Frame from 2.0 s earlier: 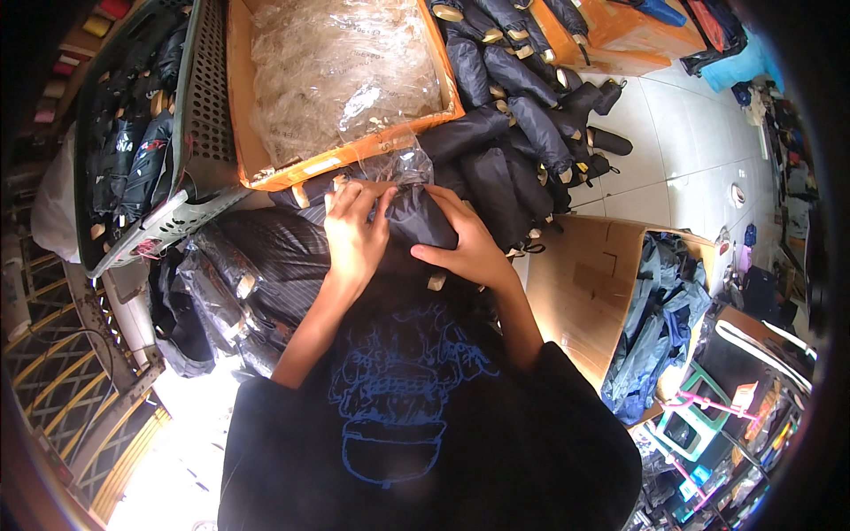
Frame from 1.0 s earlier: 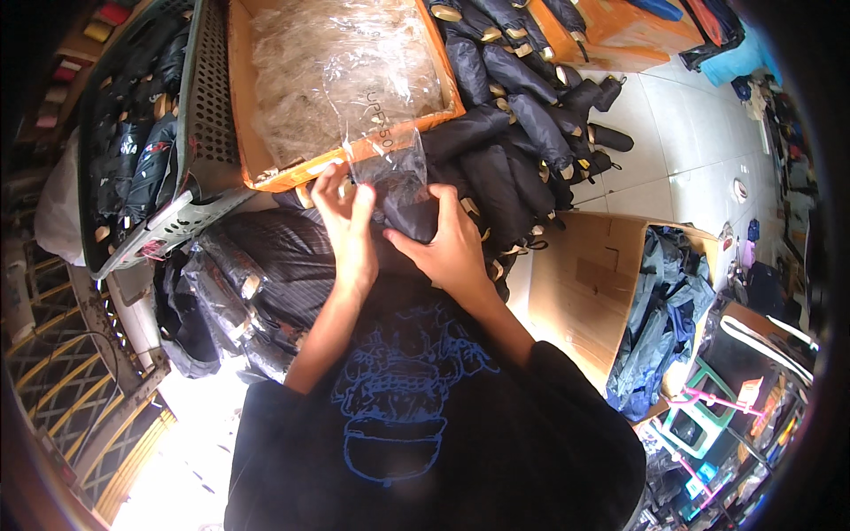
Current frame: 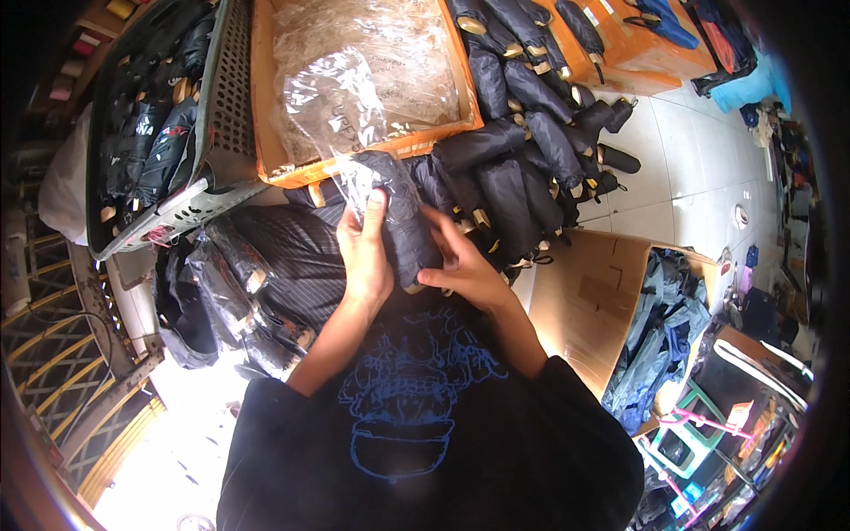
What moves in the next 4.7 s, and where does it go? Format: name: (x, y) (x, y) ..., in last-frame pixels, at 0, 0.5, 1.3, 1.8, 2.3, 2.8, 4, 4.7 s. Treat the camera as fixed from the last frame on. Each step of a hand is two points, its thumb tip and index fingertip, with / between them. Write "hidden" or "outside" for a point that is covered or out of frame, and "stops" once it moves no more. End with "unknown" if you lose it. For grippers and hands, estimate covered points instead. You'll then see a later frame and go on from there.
black folded umbrella: (396, 219) (379, 202) (327, 223) (252, 366) hidden hidden hidden hidden
clear plastic sleeve: (343, 133) (353, 160) (324, 220) (251, 366) hidden hidden hidden hidden
black folded umbrella: hidden hidden hidden hidden (397, 225) (411, 220) (364, 200) (386, 221)
left hand: (381, 195)/(385, 185) (360, 198)/(380, 169) (341, 261)/(330, 229) (262, 370)/(247, 368) (239, 323)/(219, 315) (395, 244)/(388, 225) (364, 197)/(349, 186) (387, 256)/(379, 246)
right hand: (414, 271)/(416, 217) (406, 267)/(404, 229) (359, 264)/(350, 240) (312, 329)/(296, 310) (392, 242)/(398, 221) (420, 248)/(430, 210) (385, 250)/(400, 192) (402, 252)/(408, 232)

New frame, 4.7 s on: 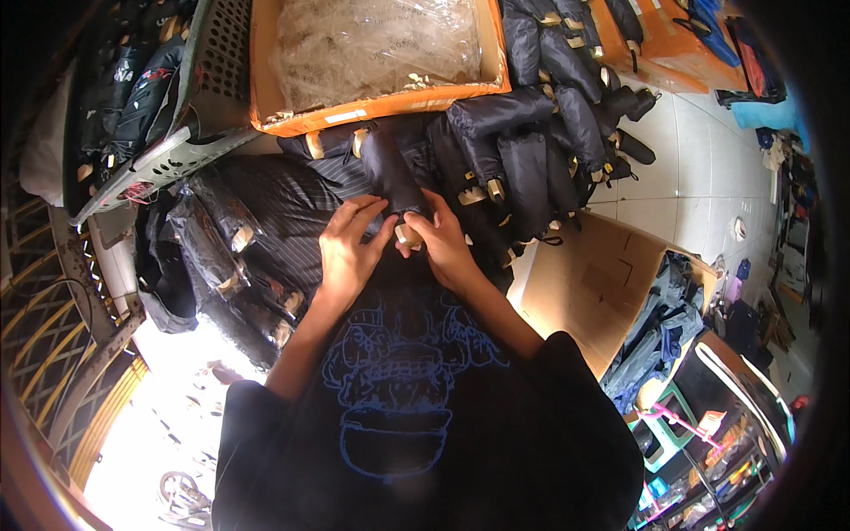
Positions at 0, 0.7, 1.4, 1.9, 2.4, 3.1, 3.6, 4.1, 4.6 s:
black folded umbrella: (392, 179) (395, 197) (391, 196) (388, 195) (387, 192) (384, 188) (387, 184) (383, 187) (369, 189)
left hand: (390, 219)/(383, 207) (387, 233)/(383, 228) (382, 229)/(376, 225) (377, 232)/(373, 225) (371, 222)/(370, 211) (372, 209)/(371, 196) (376, 215)/(382, 197) (359, 215)/(358, 204) (349, 226)/(346, 223)
right hand: (406, 215)/(413, 193) (400, 225)/(415, 201) (395, 222)/(412, 200) (386, 217)/(409, 193) (384, 217)/(405, 191) (380, 220)/(393, 186) (383, 237)/(396, 192) (365, 230)/(391, 186) (359, 236)/(382, 196)

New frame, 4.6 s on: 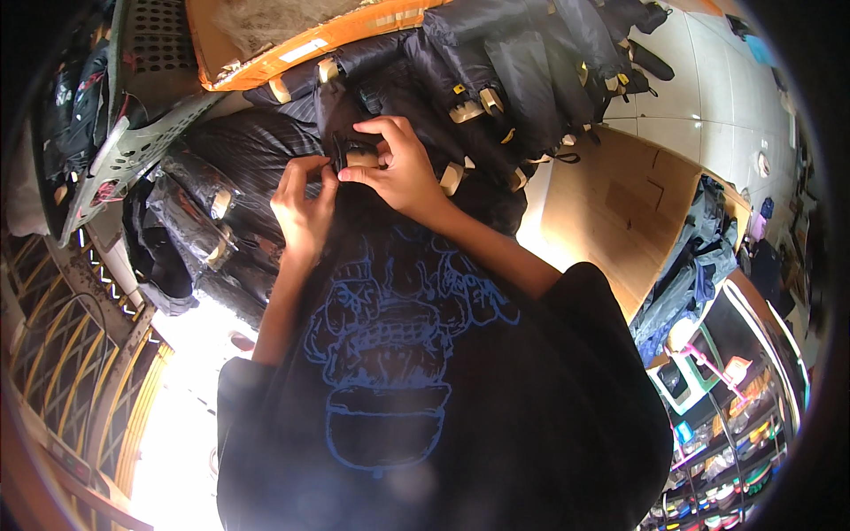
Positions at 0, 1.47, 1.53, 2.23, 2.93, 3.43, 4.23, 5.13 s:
black folded umbrella: (343, 122) (340, 127) (341, 127) (348, 130) (339, 140) (349, 139) (451, 111) (435, 95)
clear plastic sleeve: hidden hidden hidden hidden hidden hidden outside (299, 95)
left hand: (327, 168)/(322, 165) (334, 177)/(329, 175) (336, 176)/(332, 175) (363, 192)/(350, 178) (355, 120)/(335, 96) (332, 84)/(318, 41) outside (210, 93)/(221, 93)
right hand: (340, 176)/(358, 128) (373, 170)/(370, 146) (373, 165)/(373, 147) (351, 159)/(358, 139) (465, 120)/(400, 115) (380, 162)/(358, 112) (465, 117)/(428, 103) (446, 93)/(401, 69)

